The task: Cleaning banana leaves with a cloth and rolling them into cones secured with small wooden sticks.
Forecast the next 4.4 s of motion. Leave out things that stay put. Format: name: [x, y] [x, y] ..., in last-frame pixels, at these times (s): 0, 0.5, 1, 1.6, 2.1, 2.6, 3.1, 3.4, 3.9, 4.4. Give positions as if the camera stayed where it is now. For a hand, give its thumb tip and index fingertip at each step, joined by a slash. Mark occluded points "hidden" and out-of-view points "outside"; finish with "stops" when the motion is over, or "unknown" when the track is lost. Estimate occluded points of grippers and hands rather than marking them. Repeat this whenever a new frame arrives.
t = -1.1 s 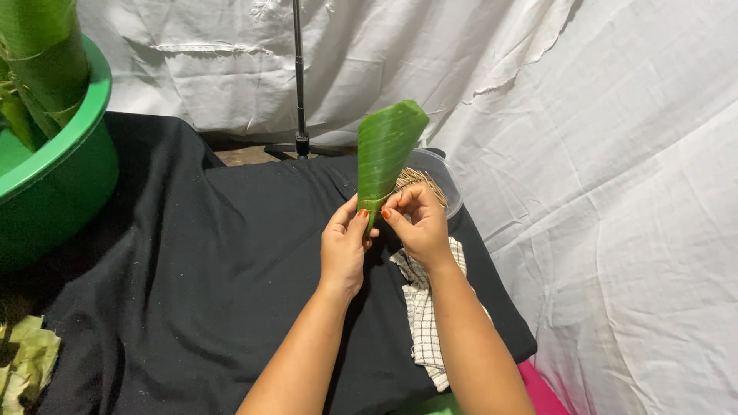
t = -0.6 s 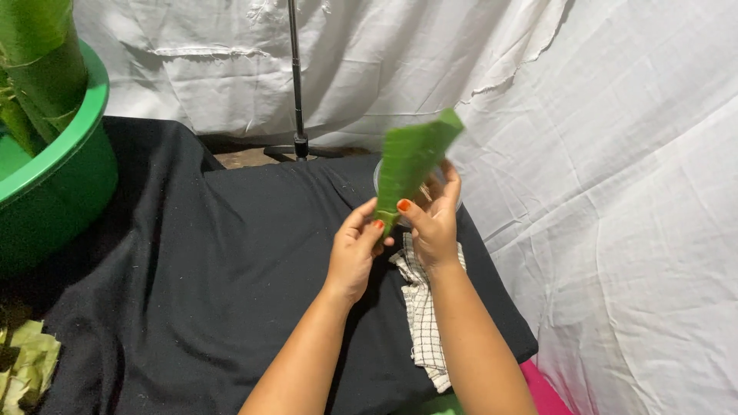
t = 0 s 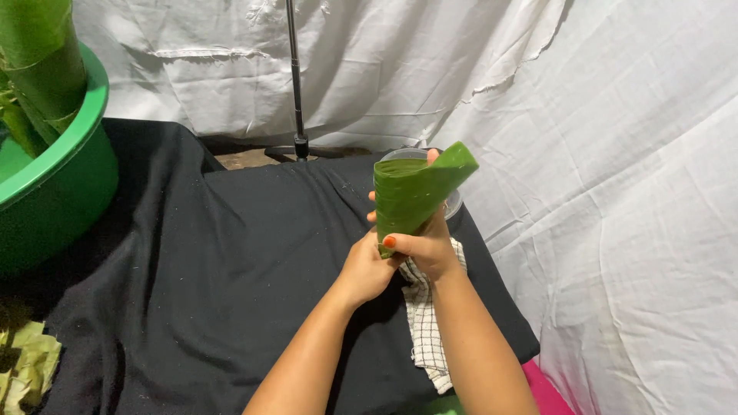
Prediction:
rolled green banana leaf cone: [412, 198] [417, 207] [404, 188] [400, 182] [165, 156] outside outside outside outside outside
left hand: [405, 255]/[403, 231] [407, 278]/[413, 268] [387, 258]/[399, 232] [352, 234]/[359, 220] [78, 207]/[98, 193] outside outside outside outside outside
right hand: [382, 242]/[419, 157] [424, 243]/[406, 177] [392, 244]/[416, 164] [397, 217]/[388, 169] [209, 135]/[168, 104] outside outside outside outside outside

